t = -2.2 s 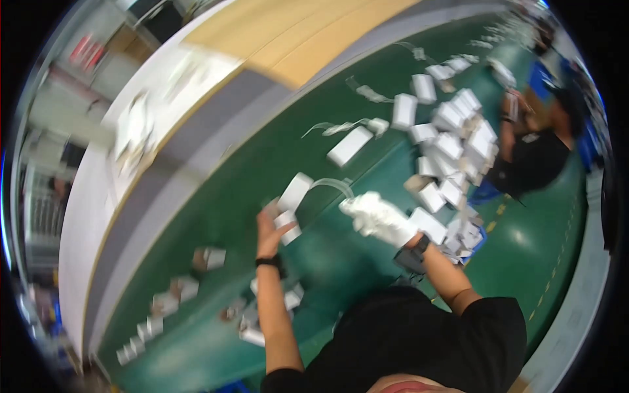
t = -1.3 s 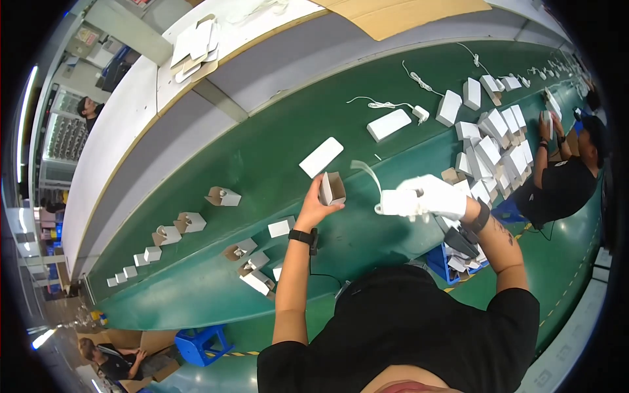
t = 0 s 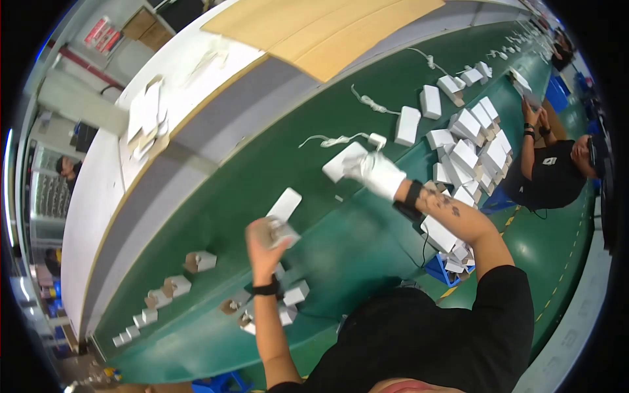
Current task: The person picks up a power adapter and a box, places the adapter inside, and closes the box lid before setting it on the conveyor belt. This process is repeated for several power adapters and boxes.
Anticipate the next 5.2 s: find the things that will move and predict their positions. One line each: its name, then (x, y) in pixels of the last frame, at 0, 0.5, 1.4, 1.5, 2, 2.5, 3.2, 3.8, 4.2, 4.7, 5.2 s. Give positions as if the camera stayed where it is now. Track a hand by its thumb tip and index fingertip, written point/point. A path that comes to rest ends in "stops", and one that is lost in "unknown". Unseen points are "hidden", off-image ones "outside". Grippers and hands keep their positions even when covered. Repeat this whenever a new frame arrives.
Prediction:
small white cardboard box: (280, 234) (236, 252) (220, 270) stops
small white cardboard box: (284, 205) (284, 205) (284, 205) (284, 205) (284, 205) (286, 220) (315, 242) (354, 270) (392, 281) (388, 289) (372, 281)
white power adapter with cord: (377, 140) (371, 138) (357, 273) (344, 272) (315, 242) (334, 246) (407, 275) (376, 297) (372, 298) (369, 299) (365, 300)
left hand: (289, 241)/(267, 222) (241, 251)/(220, 245) (317, 236)/(328, 225) (319, 235)/(328, 222) (293, 223)/(283, 210) (295, 236)/(279, 217) (317, 258)/(311, 228) (366, 286)/(354, 249) (396, 294)/(382, 258) (404, 301)/(394, 264) (372, 290)/(345, 272)
right hand: (352, 183)/(347, 181) (364, 152)/(366, 149) (369, 265)/(358, 249) (359, 263)/(350, 249) (333, 241)/(329, 236) (363, 220)/(344, 231) (410, 231)/(388, 247) (375, 272)/(371, 264) (395, 274)/(387, 267) (392, 279)/(389, 276) (379, 294)/(372, 253)

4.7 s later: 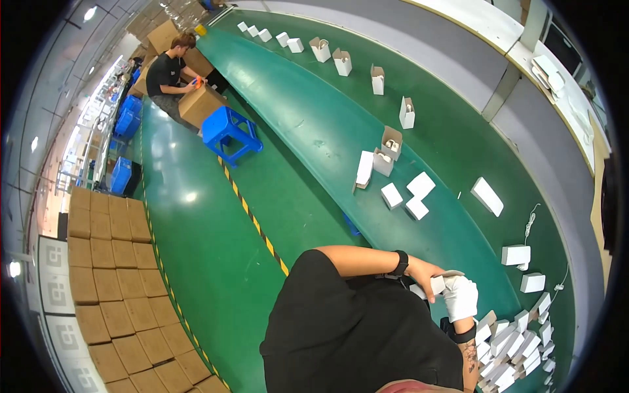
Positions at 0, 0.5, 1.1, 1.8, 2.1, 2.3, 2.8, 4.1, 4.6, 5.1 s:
small white cardboard box: (439, 285) (459, 267) (430, 290) (425, 294) (426, 289) (426, 289) (425, 289) (447, 206) (416, 138) (433, 131)
white power adapter with cord: (524, 265) (524, 265) (524, 265) (524, 265) (524, 265) (524, 265) (524, 265) (524, 265) (499, 234) (536, 222)
left hand: (430, 302)/(455, 285) (451, 270)/(459, 242) (424, 292)/(441, 281) (423, 291)/(435, 279) (425, 294)/(435, 273) (427, 298)/(431, 278) (428, 296)/(433, 278) (446, 217)/(452, 193) (413, 139)/(411, 121) (476, 168)/(475, 169)
right hand: (443, 286)/(444, 283) (449, 277)/(474, 263) (426, 298)/(445, 280) (444, 285)/(452, 267) (435, 292)/(443, 275) (434, 289)/(440, 273) (434, 286)/(442, 269) (480, 261)/(490, 249) (496, 235)/(497, 231) (529, 224)/(535, 216)

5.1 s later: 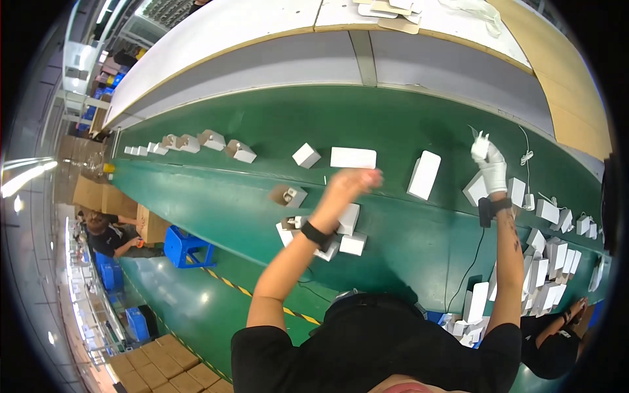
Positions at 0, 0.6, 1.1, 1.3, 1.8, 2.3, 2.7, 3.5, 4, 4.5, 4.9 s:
small white cardboard box: (353, 158) (353, 158) (345, 161) (363, 163) (425, 243) (436, 273) (433, 298) (433, 308) (436, 309) (434, 307) (427, 294)
white power adapter with cord: (480, 147) (443, 261) (467, 217) (466, 212) (470, 263) (468, 292) (466, 312) hidden hidden hidden hidden
left hand: (358, 174)/(364, 168) (409, 206)/(423, 200) (340, 168)/(340, 139) (363, 185)/(363, 157) (416, 266)/(427, 228) (428, 265)/(427, 241) (424, 289)/(432, 276) (418, 308)/(430, 297) (426, 313)/(427, 286) (422, 315)/(427, 286) (419, 297)/(421, 272)
right hand: (473, 155)/(474, 141) (419, 256)/(422, 238) (452, 214)/(440, 199) (455, 215)/(437, 199) (430, 252)/(432, 238) (425, 282)/(436, 248) (423, 298)/(439, 267) (423, 309)/(435, 279) (435, 303)/(432, 286) (434, 307)/(435, 285) (432, 291)/(435, 267)

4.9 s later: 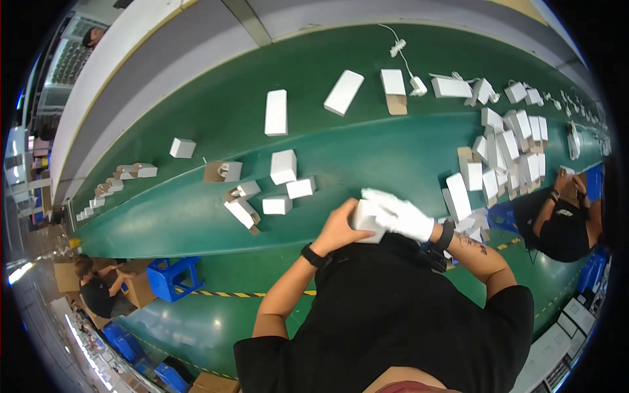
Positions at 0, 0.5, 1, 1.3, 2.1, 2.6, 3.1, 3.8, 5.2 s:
small white cardboard box: (368, 221) (241, 120) (243, 128) stops
small white cardboard box: (276, 112) (283, 119) (404, 132) (455, 148) stops
small white cardboard box: (344, 92) (344, 92) (344, 92) (344, 92) (344, 92) (344, 92) (330, 90) (386, 151) (417, 224)
white power adapter with cord: (418, 86) (418, 86) (418, 86) (423, 88) (442, 84) (428, 148) (421, 132) (430, 168) hidden
left hand: (370, 230)/(362, 200) (244, 131)/(226, 125) (246, 129)/(223, 121) (320, 152)/(291, 118) (406, 143)/(425, 148) (402, 127)/(410, 117) (342, 103)/(309, 85) (382, 174)/(386, 137) (409, 221)/(415, 202)
right hand: (378, 218)/(372, 188) (280, 119)/(274, 115) (412, 137)/(411, 131) (426, 107)/(422, 93) (435, 99)/(428, 80) (433, 161)/(423, 147) (423, 136)/(409, 126) (434, 161)/(413, 167) (412, 222)/(413, 187)

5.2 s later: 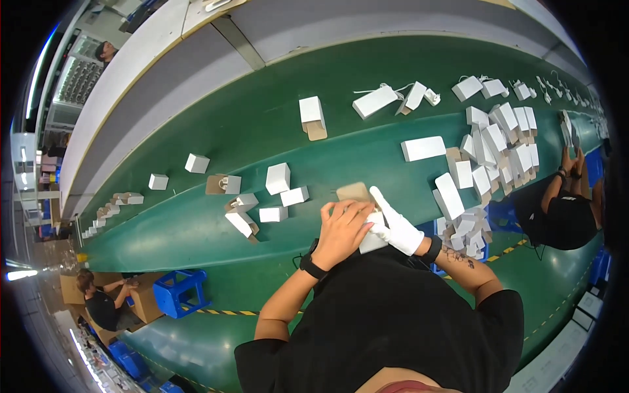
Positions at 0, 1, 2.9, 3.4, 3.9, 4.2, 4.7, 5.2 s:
small white cardboard box: (366, 224) (378, 228) (254, 131) (248, 131) stops
small white cardboard box: (313, 117) (313, 117) (313, 117) (305, 127) (427, 159) stops
small white cardboard box: (374, 101) (374, 101) (374, 101) (374, 101) (374, 101) (374, 101) (374, 101) (337, 119)
white power adapter with cord: (431, 97) (431, 97) (399, 69) (411, 81) (451, 52) (438, 113) (406, 100) (400, 86)
left hand: (367, 226)/(370, 204) (368, 236)/(363, 211) (250, 149)/(233, 139) (313, 136)/(291, 119) (409, 141)/(409, 144) (359, 126)/(372, 120) (380, 141)/(378, 130) (344, 137)/(333, 113)
right hand: (372, 227)/(372, 190) (377, 227)/(368, 208) (396, 92)/(395, 85) (412, 104)/(418, 100) (442, 75)/(434, 72) (422, 145)/(407, 141) (386, 144)/(381, 134) (408, 122)/(394, 120)

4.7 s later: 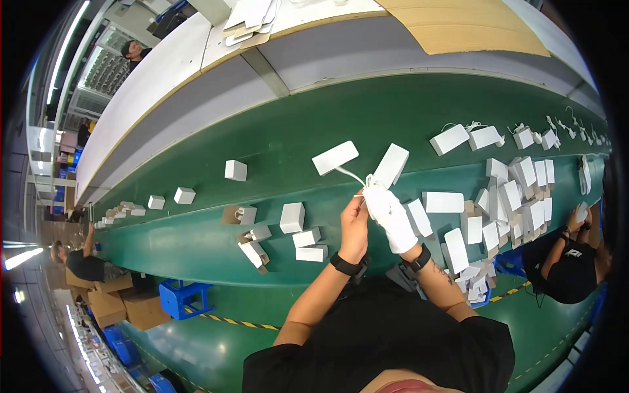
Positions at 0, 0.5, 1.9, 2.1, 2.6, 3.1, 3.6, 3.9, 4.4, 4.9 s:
small white cardboard box: (335, 157) (334, 161) (379, 256) (385, 275) (380, 283) (389, 278) (393, 286) (392, 283) (388, 280) (329, 182)
white power adapter with cord: (372, 192) (388, 173) (386, 250) (392, 265) (390, 268) (388, 271) hidden hidden hidden hidden
left hand: (368, 199)/(369, 185) (342, 178)/(333, 150) (370, 249)/(359, 226) (377, 263)/(379, 248) (373, 276)/(372, 270) (381, 287)/(385, 264) (382, 284)/(384, 263) (391, 292)/(384, 266) (389, 290)/(384, 265) (333, 193)/(323, 171)
right hand: (373, 205)/(370, 190) (404, 178)/(391, 172) (380, 267)/(390, 230) (384, 281)/(395, 242) (382, 290)/(380, 261) (390, 287)/(393, 261) (396, 279)/(390, 262) (395, 279)/(389, 262) (390, 286)/(386, 262) (387, 185)/(394, 162)

